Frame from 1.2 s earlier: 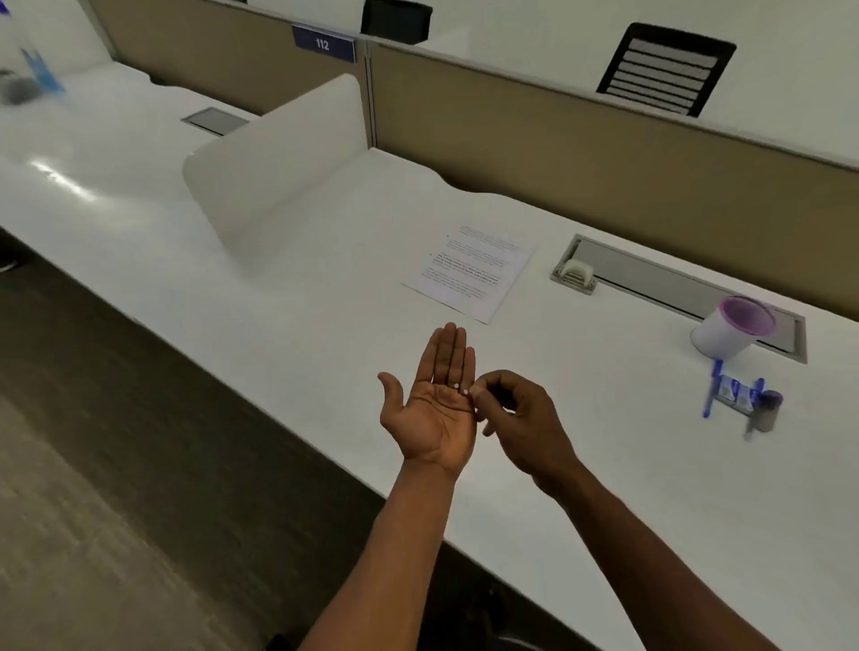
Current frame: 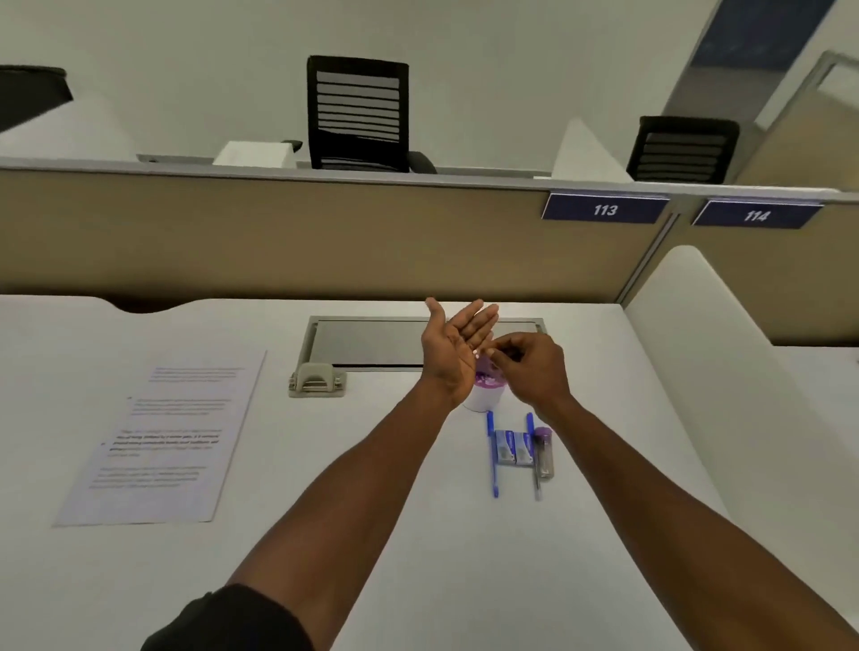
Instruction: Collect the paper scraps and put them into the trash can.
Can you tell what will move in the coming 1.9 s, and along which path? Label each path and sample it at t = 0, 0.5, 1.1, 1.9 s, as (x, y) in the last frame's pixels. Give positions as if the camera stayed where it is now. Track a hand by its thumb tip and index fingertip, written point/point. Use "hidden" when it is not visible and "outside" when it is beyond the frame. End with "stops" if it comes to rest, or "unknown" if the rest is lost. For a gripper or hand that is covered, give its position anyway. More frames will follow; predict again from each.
left hand: (435, 298)/(484, 307) (462, 300)/(499, 305) (466, 307)/(501, 311) (461, 305)/(494, 307)
right hand: (489, 348)/(489, 345) (490, 367)/(488, 355) (496, 349)/(494, 347) (496, 359)/(493, 357)

